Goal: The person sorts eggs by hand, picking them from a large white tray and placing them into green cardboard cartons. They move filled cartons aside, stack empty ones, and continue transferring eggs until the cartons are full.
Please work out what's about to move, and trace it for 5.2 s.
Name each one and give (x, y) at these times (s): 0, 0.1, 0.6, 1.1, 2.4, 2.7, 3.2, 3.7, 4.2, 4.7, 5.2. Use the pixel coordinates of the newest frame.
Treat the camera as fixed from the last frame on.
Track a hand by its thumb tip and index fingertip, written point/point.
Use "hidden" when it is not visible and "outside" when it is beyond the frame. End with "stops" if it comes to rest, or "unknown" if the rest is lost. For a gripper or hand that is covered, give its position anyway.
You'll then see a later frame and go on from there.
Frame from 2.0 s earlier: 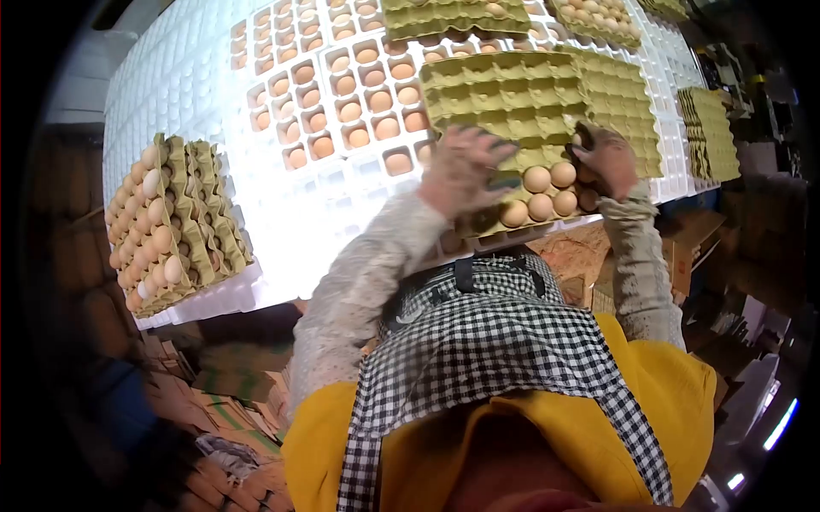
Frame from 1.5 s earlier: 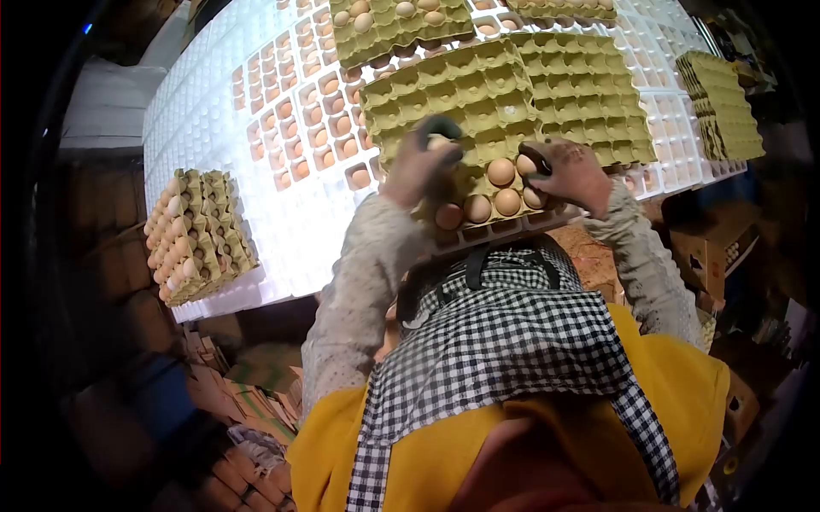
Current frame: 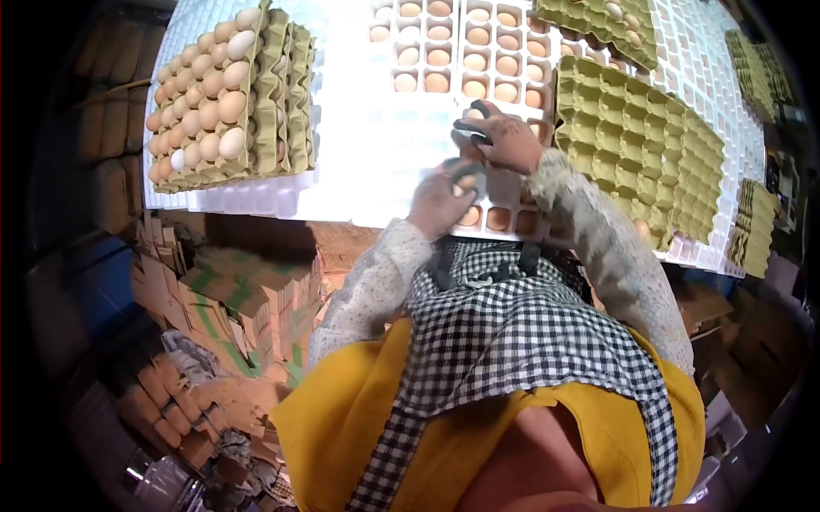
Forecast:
green cardboard egg tray: (615, 143) (615, 143) (615, 143) (615, 143) (609, 154) (629, 164) (689, 168) (739, 167) (717, 179) (711, 181) (710, 180)
green cardboard egg tray: (698, 173) (698, 173) (698, 173) (698, 173) (698, 173) (698, 173) (719, 177) (739, 183) (714, 190) hidden hidden
brown egg: hidden hidden hidden hidden hidden hidden (677, 134) (677, 134) (677, 134) (677, 134) (703, 134)
left hand: (474, 194)/(473, 164) (476, 202)/(477, 172) (461, 155)/(463, 128) (619, 248)/(632, 222) (437, 195)/(438, 173) (439, 178)/(429, 150) (576, 176)/(555, 156) (562, 164)/(538, 150) (557, 163)/(534, 149) (566, 161)/(544, 137) (579, 79)/(584, 65)
right hand: (479, 142)/(469, 124) (479, 135)/(469, 114) (568, 211)/(573, 174) (649, 250)/(663, 224) (640, 247)/(669, 201) (648, 251)/(663, 223) (690, 241)/(707, 214) (733, 240)/(744, 219) (723, 247)/(732, 220) (709, 221)/(717, 192) (711, 142)/(705, 121)

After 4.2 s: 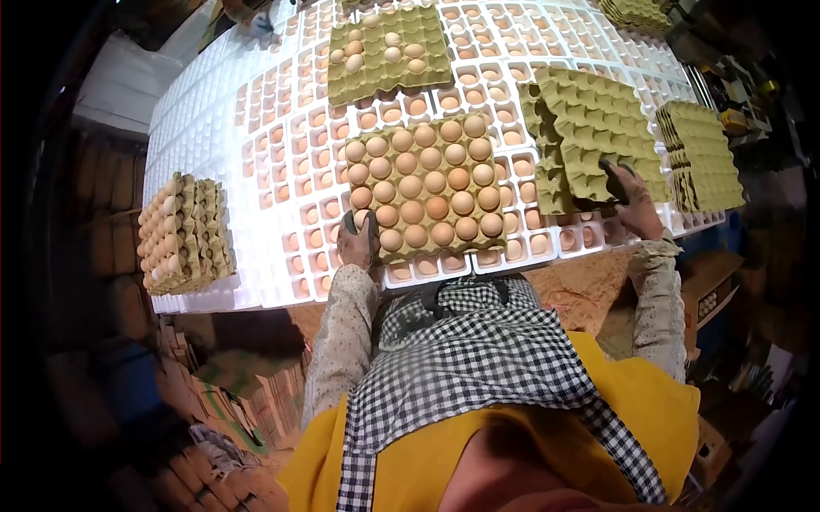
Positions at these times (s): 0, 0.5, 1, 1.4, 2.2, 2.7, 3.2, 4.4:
green cardboard egg tray: (600, 134) (585, 141) stops
brown egg: (377, 146) (377, 146) (377, 146) (379, 143) (337, 178) (252, 232) hidden hidden
brown egg: (474, 125) (474, 125) (492, 103) hidden hidden hidden hidden hidden
brown egg: (402, 140) (402, 140) (402, 140) (402, 140) (402, 140) (402, 140) (402, 140) (387, 154)
left hand: (369, 219)/(356, 215) (364, 215)/(346, 204) (342, 147)/(346, 132) (378, 155)/(376, 134) (329, 195)/(320, 179) (249, 222)/(242, 214) (270, 224)/(255, 210) (375, 159)/(378, 144)
right hand: (618, 204)/(607, 165) (556, 187)/(550, 150) (493, 105)/(488, 88) (457, 133)/(457, 112) (430, 131)/(431, 118) (274, 225)/(259, 218) (236, 196)/(227, 186) (450, 124)/(444, 112)

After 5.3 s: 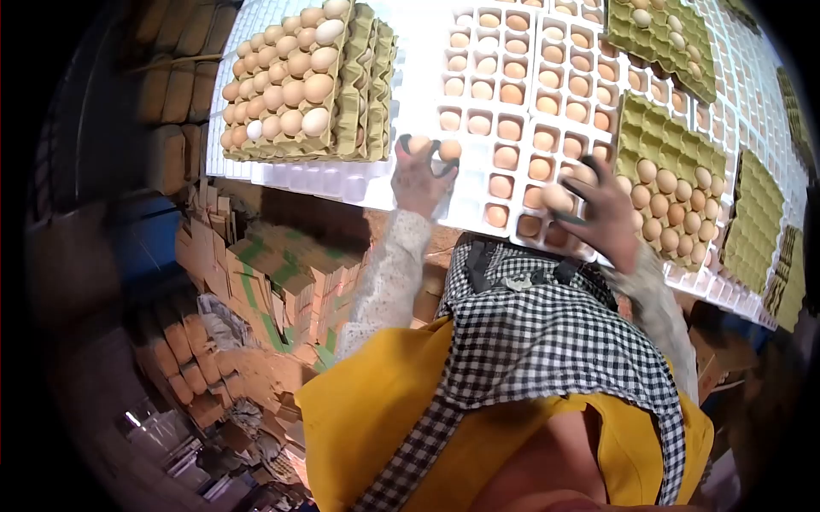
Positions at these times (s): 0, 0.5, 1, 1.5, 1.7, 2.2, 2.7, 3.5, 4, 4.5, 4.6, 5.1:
brown egg: (666, 180) (666, 180) (666, 180) (666, 180) (666, 180) (664, 141) (634, 184) hidden hidden hidden hidden hidden
brown egg: (647, 170) (647, 170) (647, 170) (660, 173) (660, 169) (661, 158) (621, 163) hidden hidden hidden hidden hidden
left hand: (456, 170)/(443, 143) (434, 192)/(437, 173) (452, 201)/(455, 183) (656, 178)/(667, 158) (680, 178)/(678, 161) (686, 157)/(682, 134) (630, 204)/(624, 169) (411, 195)/(387, 170) (382, 203)/(368, 188) (393, 197)/(375, 176) (394, 196)/(378, 178) (533, 207)/(541, 175)
right hand: (567, 212)/(574, 181) (457, 199)/(448, 173) (577, 203)/(579, 179) (731, 217)/(739, 194) (732, 200)/(738, 180) (733, 193)/(736, 183) (709, 183)/(712, 179) (405, 125)/(395, 92) (406, 79)/(395, 60) (412, 115)/(402, 88) (414, 118)/(407, 97) (634, 186)/(642, 149)

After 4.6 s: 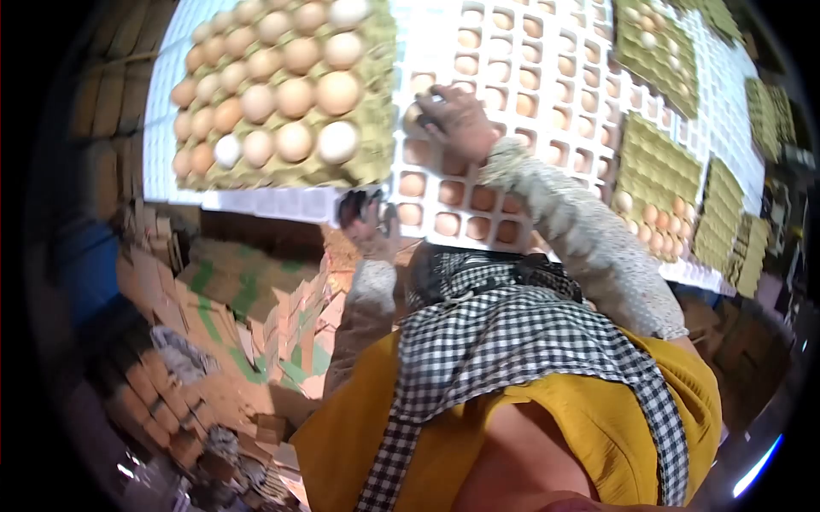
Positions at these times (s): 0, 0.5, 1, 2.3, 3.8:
brown egg: hidden (715, 228) (732, 249) hidden hidden
brown egg: hidden (678, 206) (678, 206) (690, 192) hidden
brown egg: hidden (651, 213) hidden (565, 75) hidden
left hand: (392, 216)/(375, 199) (555, 228)/(566, 198) (630, 217)/(647, 197) (558, 94)/(532, 76) outside
right hand: (426, 129)/(418, 104) (647, 209)/(658, 179) (719, 242)/(717, 223) (691, 203)/(693, 190) (598, 61)/(593, 39)

